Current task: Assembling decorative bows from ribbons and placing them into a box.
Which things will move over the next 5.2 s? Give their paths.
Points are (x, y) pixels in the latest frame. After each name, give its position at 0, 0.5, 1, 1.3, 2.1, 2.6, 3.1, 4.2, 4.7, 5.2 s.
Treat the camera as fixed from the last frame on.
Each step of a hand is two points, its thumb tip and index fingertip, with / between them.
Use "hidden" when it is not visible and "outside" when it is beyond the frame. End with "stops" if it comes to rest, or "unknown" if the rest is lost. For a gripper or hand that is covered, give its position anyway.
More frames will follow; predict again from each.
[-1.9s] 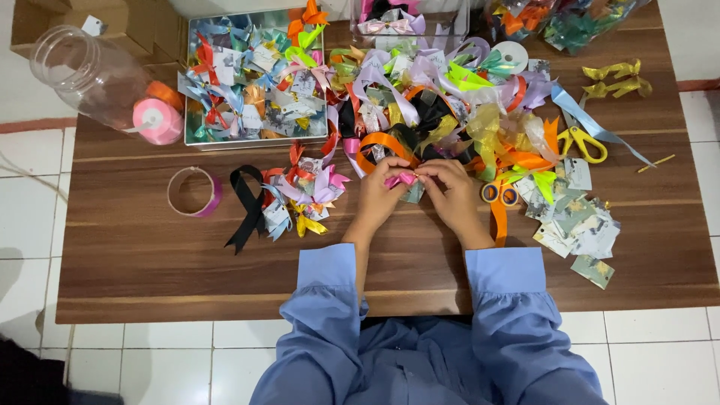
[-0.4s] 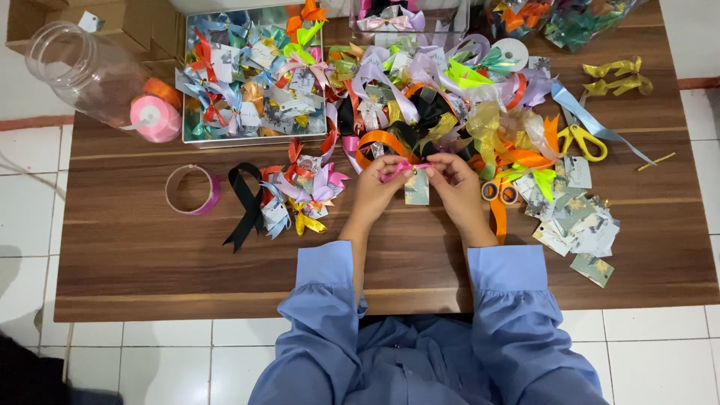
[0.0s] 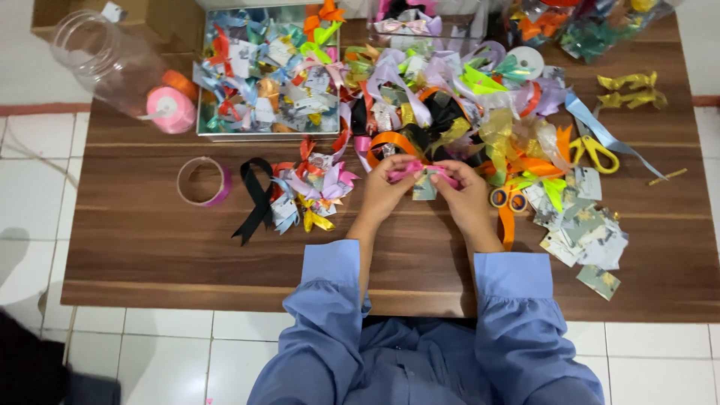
pink ribbon bow with card tag: (424, 172) (429, 164) (429, 164) (365, 117) (244, 58) stops
orange satin ribbon: (393, 139) (393, 139) (393, 139) (393, 139) (396, 137) (399, 148) (406, 161) (386, 152) (424, 177) (423, 163)
left hand: (423, 175)/(414, 157) (428, 184)/(421, 169) (422, 180)/(419, 177) (358, 143)/(356, 139) (387, 150)/(380, 131) (384, 155)/(385, 140) (398, 161)/(405, 148) (379, 150)/(384, 128) (417, 174)/(431, 152) (389, 151)/(413, 142)
right hand: (429, 179)/(433, 164) (439, 166)/(448, 164) (456, 162)/(453, 164) (465, 158)/(448, 156) (446, 156)/(439, 156) (441, 165)/(441, 158) (415, 183)/(420, 179) (446, 164)/(451, 158) (428, 179)/(429, 169) (454, 173)/(449, 153)

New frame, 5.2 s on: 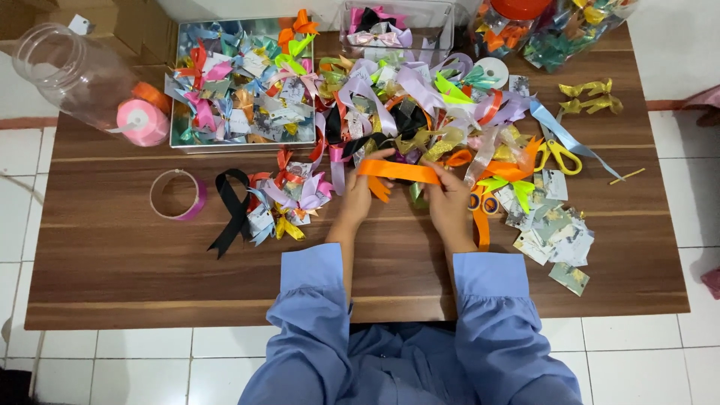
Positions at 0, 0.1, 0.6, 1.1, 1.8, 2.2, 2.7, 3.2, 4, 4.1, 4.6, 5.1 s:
orange satin ribbon: (399, 171) (396, 170) (403, 176) (409, 186) (408, 190) (401, 190) (404, 185) (406, 174) stops
left hand: (365, 160)/(389, 150) (375, 161)/(396, 152) (385, 171)/(396, 141) (397, 179)/(409, 150) (399, 179)/(393, 167) (400, 175)/(399, 167) (397, 192)/(398, 173) (399, 184)/(396, 170) (401, 189)/(396, 176) stops
right hand: (429, 179)/(423, 161) (416, 185)/(417, 164) (421, 184)/(413, 193) (413, 186)/(417, 176) (423, 184)/(426, 185) (409, 185)/(415, 180) (410, 187)/(413, 173) (409, 185)/(415, 171) (409, 185)/(412, 174) (408, 184)/(411, 174) (408, 185)/(413, 169) (413, 180)/(421, 155)

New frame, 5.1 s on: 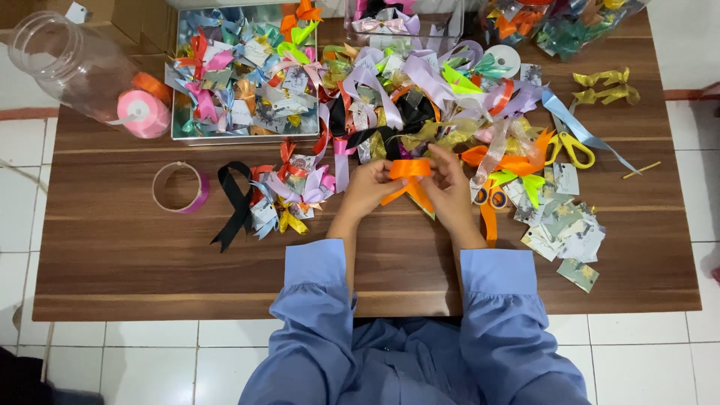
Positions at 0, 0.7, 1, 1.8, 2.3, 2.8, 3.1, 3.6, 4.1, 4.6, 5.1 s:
orange satin ribbon: (409, 171) (407, 173) (405, 174) (400, 178) (400, 182) (402, 186) (402, 186) (418, 173) (414, 171) (413, 171) (408, 168)
right hand: (420, 175)/(429, 148) (410, 182)/(417, 160) (415, 179)/(413, 170) (413, 178)/(409, 175) (413, 183)/(411, 175) (412, 184)/(408, 172) (413, 184)/(408, 180) (422, 171)/(423, 171) stops

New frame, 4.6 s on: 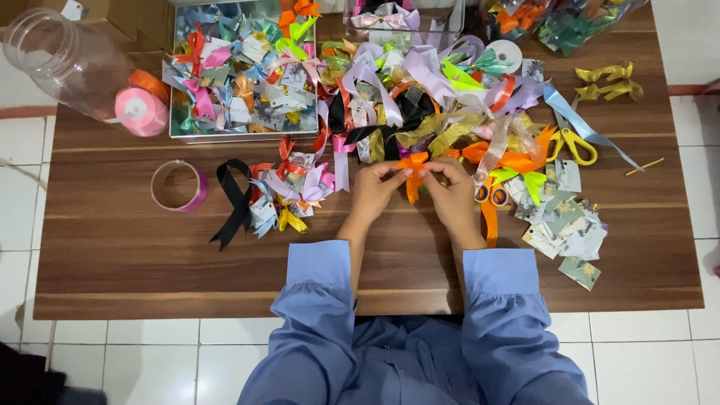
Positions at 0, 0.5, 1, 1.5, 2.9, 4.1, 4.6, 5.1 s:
orange satin ribbon: (414, 168) (408, 165) (400, 165) (387, 159) (403, 151) (403, 162) stops
left hand: (410, 174)/(404, 168) (415, 175)/(409, 174) (413, 172)/(404, 163) (390, 154)/(386, 151) (386, 161)/(393, 155) (412, 159)/(403, 154) (408, 155)/(401, 155) (404, 152)/(399, 149)
right hand: (421, 173)/(424, 168) (419, 172)/(419, 169) (416, 170)/(416, 165) (405, 168)/(414, 146) (384, 174)/(379, 166) (426, 156)/(423, 154) (471, 157)/(479, 151) (527, 204)/(524, 203)

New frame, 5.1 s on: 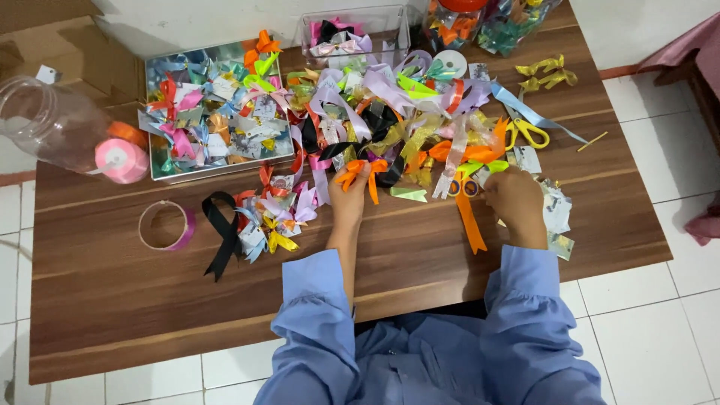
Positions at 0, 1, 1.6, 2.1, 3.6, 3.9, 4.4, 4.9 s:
left hand: (368, 163)/(364, 161) (365, 162)/(359, 161) (370, 165)/(363, 163) (372, 168)/(364, 166) (363, 164)/(363, 168) (367, 164)/(367, 167) (382, 171)/(374, 165) (371, 165)/(366, 167)
right hand: (490, 192)/(487, 191) (420, 163)/(416, 167) (380, 175)/(378, 179) (373, 178)/(376, 179) (368, 176)/(368, 179) (368, 174)/(370, 178) (376, 171)/(376, 174) (370, 175)/(373, 178)

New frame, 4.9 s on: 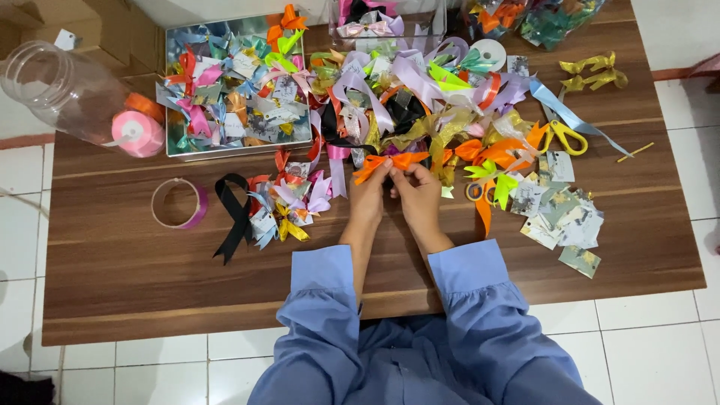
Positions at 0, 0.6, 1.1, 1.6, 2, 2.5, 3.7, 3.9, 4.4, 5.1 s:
left hand: (396, 159)/(391, 160) (393, 161)/(387, 159) (398, 165)/(392, 158) (401, 164)/(395, 160) (401, 165)/(394, 163) (396, 159)/(389, 161) (391, 158)/(383, 155) (397, 161)/(391, 158) (395, 165)/(391, 160) (406, 172)/(403, 165)
right hand: (394, 170)/(396, 172) (397, 167)/(398, 166) (400, 164)/(402, 169) (402, 167)/(409, 157) (400, 164)/(409, 157) (398, 168)/(407, 158) (393, 167)/(403, 149) (398, 163)/(401, 151) (400, 164)/(397, 157) (407, 160)/(414, 151)

